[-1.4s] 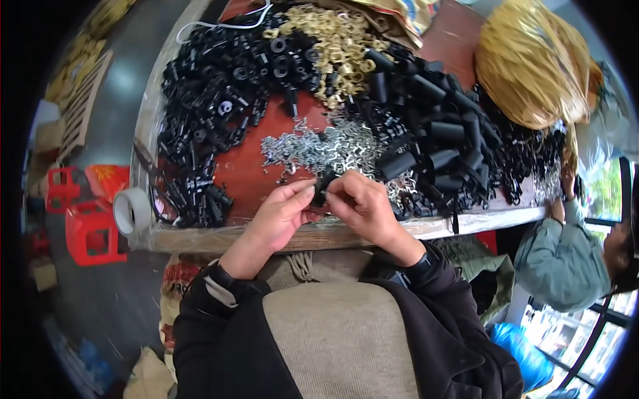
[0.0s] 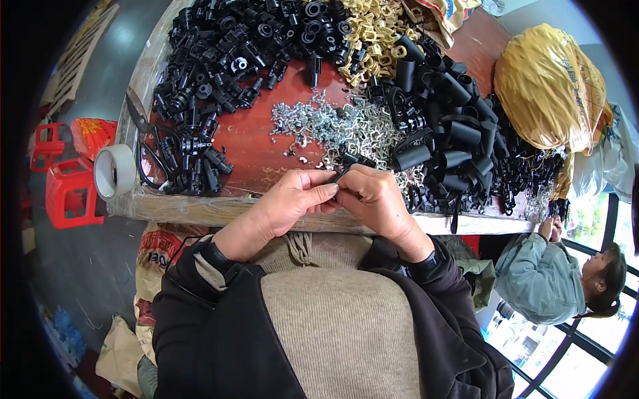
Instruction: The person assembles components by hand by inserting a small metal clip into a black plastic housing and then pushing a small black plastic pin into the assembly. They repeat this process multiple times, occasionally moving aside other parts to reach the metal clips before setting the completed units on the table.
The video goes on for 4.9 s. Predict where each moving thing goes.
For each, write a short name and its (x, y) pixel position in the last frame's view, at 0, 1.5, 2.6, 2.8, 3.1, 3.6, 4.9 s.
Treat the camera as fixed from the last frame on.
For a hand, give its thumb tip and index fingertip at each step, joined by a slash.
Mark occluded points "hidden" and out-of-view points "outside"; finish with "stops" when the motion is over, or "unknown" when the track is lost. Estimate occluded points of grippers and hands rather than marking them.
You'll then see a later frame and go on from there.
black plastic housing with stem: (336, 181) (340, 161) (341, 167) (345, 169) (343, 169) (347, 169) (324, 143)
small metal clip: hidden (376, 160) (355, 176) (349, 177) (342, 176) (348, 175) hidden
left hand: (333, 186)/(345, 180) (330, 161)/(344, 157) (327, 169)/(344, 164) (329, 170)/(343, 164) (327, 173)/(338, 166) (334, 173)/(342, 165) (308, 155)/(316, 147)
right hand: (340, 192)/(344, 188) (387, 159)/(386, 163) (359, 174)/(364, 176) (355, 174)/(362, 174) (350, 179)/(356, 178) (355, 179)/(359, 178) (361, 88)/(365, 80)

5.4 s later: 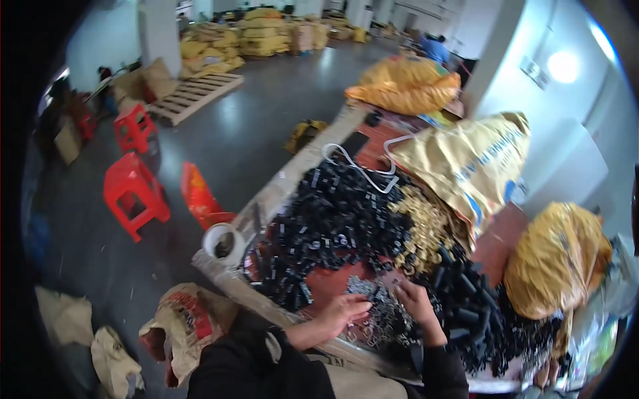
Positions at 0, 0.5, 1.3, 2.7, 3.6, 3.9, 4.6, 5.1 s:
black plastic housing with stem: (367, 300) (379, 308) (382, 321) (357, 312) (358, 310) (359, 310) (379, 307) (389, 314)
yellow plastic ring piece: hidden (394, 314) (376, 325) (355, 315) (356, 313) (357, 312) (376, 312) (384, 318)
left hand: (364, 305)/(369, 300) (372, 311)/(379, 306) (372, 319)/(376, 318) (351, 312)/(355, 313) (352, 311)/(356, 312) (351, 310)/(357, 310) (370, 310)/(374, 307) (379, 317)/(383, 313)
right hand: (396, 289)/(398, 292) (397, 313)/(394, 317) (390, 328)/(397, 328) (412, 290)/(415, 286) (396, 296)/(400, 291) (390, 297)/(394, 291) (393, 316)/(390, 311) (391, 320)/(399, 310)

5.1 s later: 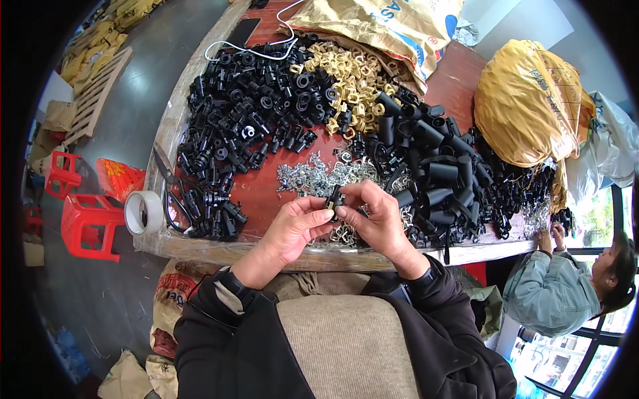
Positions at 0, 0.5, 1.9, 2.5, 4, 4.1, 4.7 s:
black plastic housing with stem: (334, 202) (335, 218) (327, 213) hidden hidden hidden hidden
black plastic tube sleeve: hidden hidden (353, 217) (355, 232) (352, 216) (349, 219) (336, 223)
left hand: (324, 211)/(328, 203) (329, 217)/(338, 215) (326, 212)/(332, 206) (331, 228)/(338, 222) (348, 213)/(353, 192) (348, 211)/(352, 190) (337, 239)/(334, 198)
right hand: (340, 211)/(344, 194) (337, 228)/(340, 208) (352, 228)/(346, 199) (353, 246)/(345, 216) (339, 240)/(340, 192) (336, 241)/(338, 192) (325, 237)/(337, 188)

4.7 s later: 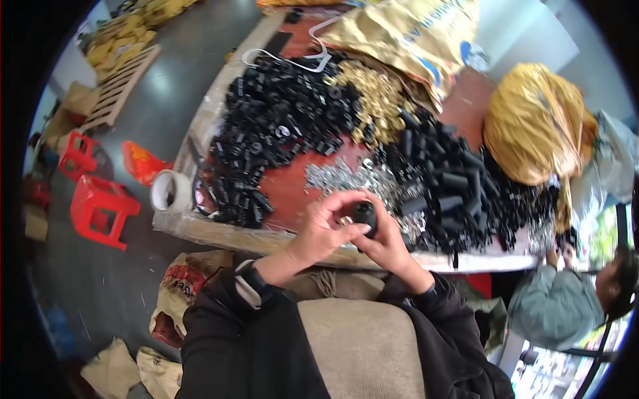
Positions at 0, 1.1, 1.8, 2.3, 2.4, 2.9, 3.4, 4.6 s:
black plastic housing with stem: hidden hidden hidden hidden hidden (312, 202) (343, 274) (325, 245)
black plastic tube sleeve: (364, 218) (351, 251) (434, 255) (474, 337) hidden hidden hidden hidden
left hand: (365, 230)/(365, 195) (374, 218)/(385, 221) (338, 175)/(336, 164) (325, 152)/(323, 143) (323, 150)/(321, 144) (301, 197)/(310, 193) (349, 286)/(363, 278) (326, 248)/(341, 233)
right hand: (352, 232)/(366, 189) (355, 266)/(354, 242) (426, 264)/(431, 248) (480, 323)/(487, 318) (492, 296)/(496, 291) (346, 218)/(345, 213) (344, 218)/(345, 216) (337, 210)/(337, 205)

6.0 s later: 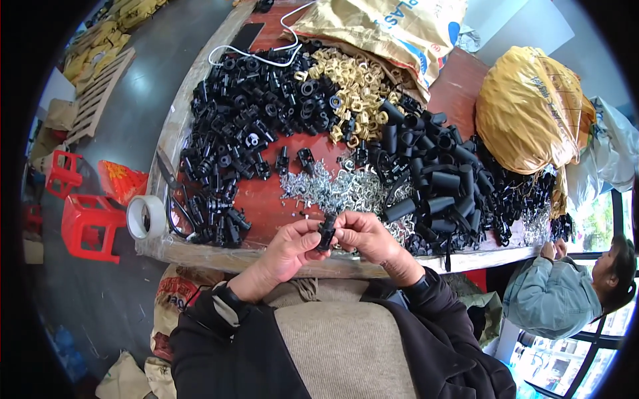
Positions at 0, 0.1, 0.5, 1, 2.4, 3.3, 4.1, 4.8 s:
black plastic housing with stem: (326, 231) (327, 235) (320, 230) (328, 237) (299, 216) (313, 221) (281, 210) (307, 219)
left hand: (315, 234)/(326, 227) (318, 239)/(328, 232) (308, 232)/(322, 230) (316, 239)/(327, 232) (291, 227)/(295, 216) (303, 230)/(311, 218) (273, 218)/(279, 215) (295, 225)/(305, 216)
right hand: (337, 232)/(334, 235) (338, 234)/(335, 237) (335, 236)/(336, 238) (332, 245)/(333, 240) (310, 215)/(310, 213) (329, 227)/(331, 228) (327, 207)/(327, 200) (331, 217)/(329, 220)

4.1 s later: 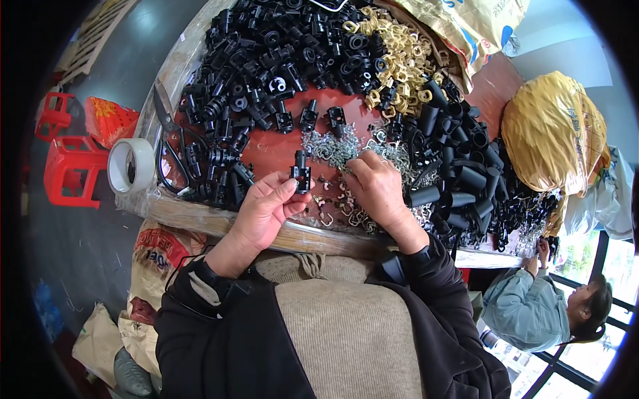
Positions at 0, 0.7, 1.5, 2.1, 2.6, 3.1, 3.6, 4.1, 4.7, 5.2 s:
black plastic housing with stem: (301, 174) (333, 190) (343, 201) (348, 199) (351, 209) (347, 210) (354, 208) (336, 191) (346, 191) (356, 198)
yellow plastic ring piece: hidden hidden hidden hidden hidden hidden hidden hidden (372, 195) (353, 211)
small metal clip: hidden (351, 189) (357, 206) (349, 206) (348, 217) hidden hidden hidden hidden hidden
left hand: (290, 181)/(298, 179) (318, 195)/(330, 186) (330, 207)/(344, 201) (333, 203)/(344, 196) (338, 213)/(347, 206) (338, 215)/(345, 207) (341, 217)/(352, 205) (325, 200)/(335, 191) (334, 201)/(342, 188) (341, 208)/(347, 198)
right hand: (349, 176)/(351, 169) (359, 191)/(355, 194) (362, 207)/(364, 205) (353, 210)/(356, 208) (357, 230)/(355, 219) (361, 234)/(352, 221) (348, 228)/(354, 219) (364, 108)/(373, 102) (384, 191)/(375, 193) (361, 210)/(364, 207)

